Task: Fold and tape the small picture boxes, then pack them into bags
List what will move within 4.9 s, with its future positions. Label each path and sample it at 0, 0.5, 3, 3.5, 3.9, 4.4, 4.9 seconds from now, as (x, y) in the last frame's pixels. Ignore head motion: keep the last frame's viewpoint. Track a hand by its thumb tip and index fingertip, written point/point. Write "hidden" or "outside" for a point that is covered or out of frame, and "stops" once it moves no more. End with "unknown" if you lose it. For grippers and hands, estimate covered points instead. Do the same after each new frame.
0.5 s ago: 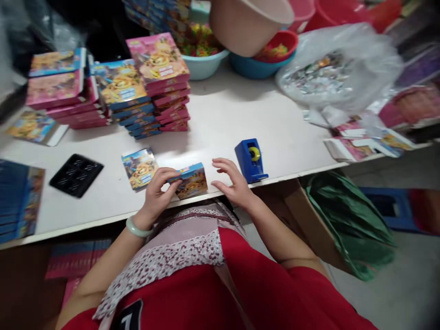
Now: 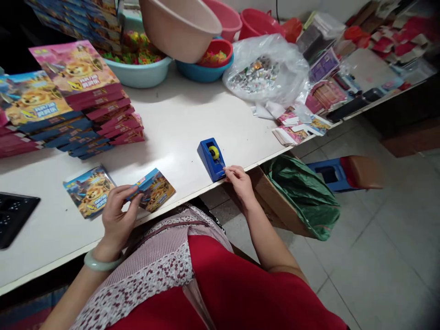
small blue picture box: (154, 190) (156, 192) (141, 197) (141, 202) (137, 201) (152, 188) (155, 190)
right hand: (225, 169)/(223, 171) (216, 184)/(216, 188) (144, 186)/(142, 177) (143, 194)/(145, 191) (151, 193)/(148, 188) (225, 169)/(224, 168) (225, 174)/(225, 178)

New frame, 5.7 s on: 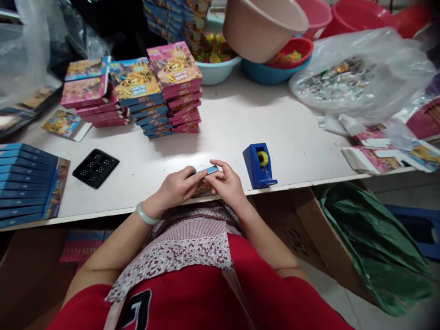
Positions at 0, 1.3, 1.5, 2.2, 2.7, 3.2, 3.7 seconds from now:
small blue picture box: (205, 182) (128, 79) stops
black plastic compartment tray: (96, 168) (96, 168) (96, 168) (90, 149) (81, 145) stops
white-lined cardboard display tray: hidden outside outside (162, 95) (159, 167) (159, 174) (159, 174)
left hand: (198, 182)/(209, 171) (72, 88)/(64, 73) (72, 127)/(60, 112) (97, 159)/(102, 146) (128, 169)/(129, 159) (116, 79)/(109, 72) (131, 91)/(120, 74)
right hand: (205, 176)/(206, 161) outside outside unknown

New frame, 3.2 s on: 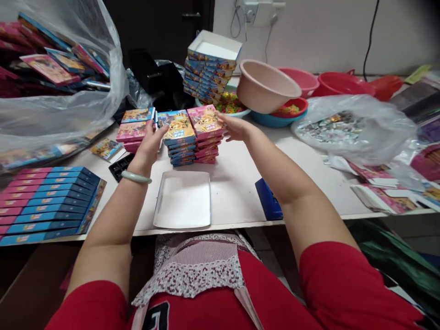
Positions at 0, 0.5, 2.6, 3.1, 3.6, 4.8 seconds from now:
bunch of pink picture boxes: (206, 126) (211, 126) (185, 203) (163, 212) (164, 214) (169, 212)
bunch of pink picture boxes: (207, 152) (207, 152) (207, 152) (207, 152) (207, 152) (203, 143)
left hand: (167, 127)/(161, 121) (174, 133)/(168, 122) (142, 197)/(145, 186) unknown
right hand: (212, 109)/(211, 125) (211, 122)/(214, 126) (193, 228)/(208, 178) (169, 233)/(178, 187) (175, 237)/(178, 188) (201, 139)/(206, 143)

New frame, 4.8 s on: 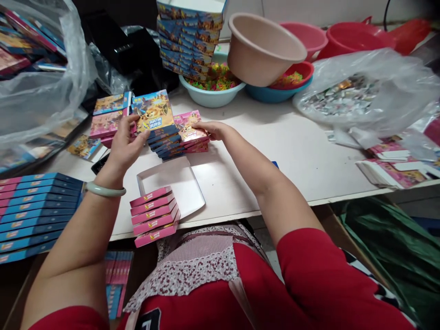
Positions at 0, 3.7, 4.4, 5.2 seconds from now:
white-lined cardboard display tray: (172, 190) (172, 190) (180, 203) (174, 205)
bunch of pink picture boxes: (191, 131) (240, 191) (115, 188) (131, 188)
left hand: (151, 132)/(137, 117) (142, 205)/(138, 188) (143, 206)/(153, 196) (143, 218)/(134, 214)
right hand: (189, 126)/(195, 130) (238, 209)/(227, 168) (138, 192)/(102, 145) unknown

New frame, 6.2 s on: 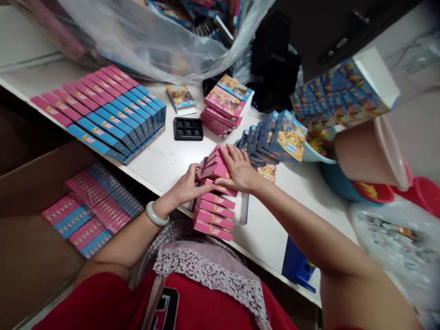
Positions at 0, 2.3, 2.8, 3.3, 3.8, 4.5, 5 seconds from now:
bunch of pink picture boxes: (216, 167) (225, 157) stops
bunch of blue picture boxes: (282, 138) (278, 134) (322, 189) (267, 228) (270, 229) (235, 195) (241, 205)
right hand: (211, 180)/(217, 147) (296, 120)/(278, 128) (335, 219)/(325, 185) (261, 260)/(297, 225) (269, 245)/(276, 210) (235, 214)/(240, 176) (244, 224)/(256, 182)

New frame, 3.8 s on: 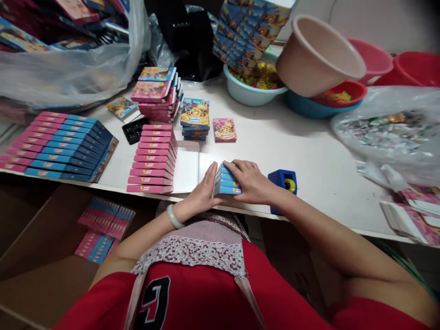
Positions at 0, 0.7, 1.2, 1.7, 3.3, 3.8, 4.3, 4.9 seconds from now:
bunch of blue picture boxes: (228, 180) (180, 166) (180, 170) (183, 173) (179, 172) stops
bunch of blue picture boxes: (195, 117) (195, 117) (195, 117) (195, 117) (195, 117) (215, 145) (240, 177) (233, 181)
left hand: (226, 199)/(214, 161) (165, 196)/(163, 159) stops
right hand: (232, 193)/(222, 161) (187, 181)/(175, 148) (192, 185)/(179, 146) (195, 187)/(183, 149) unknown

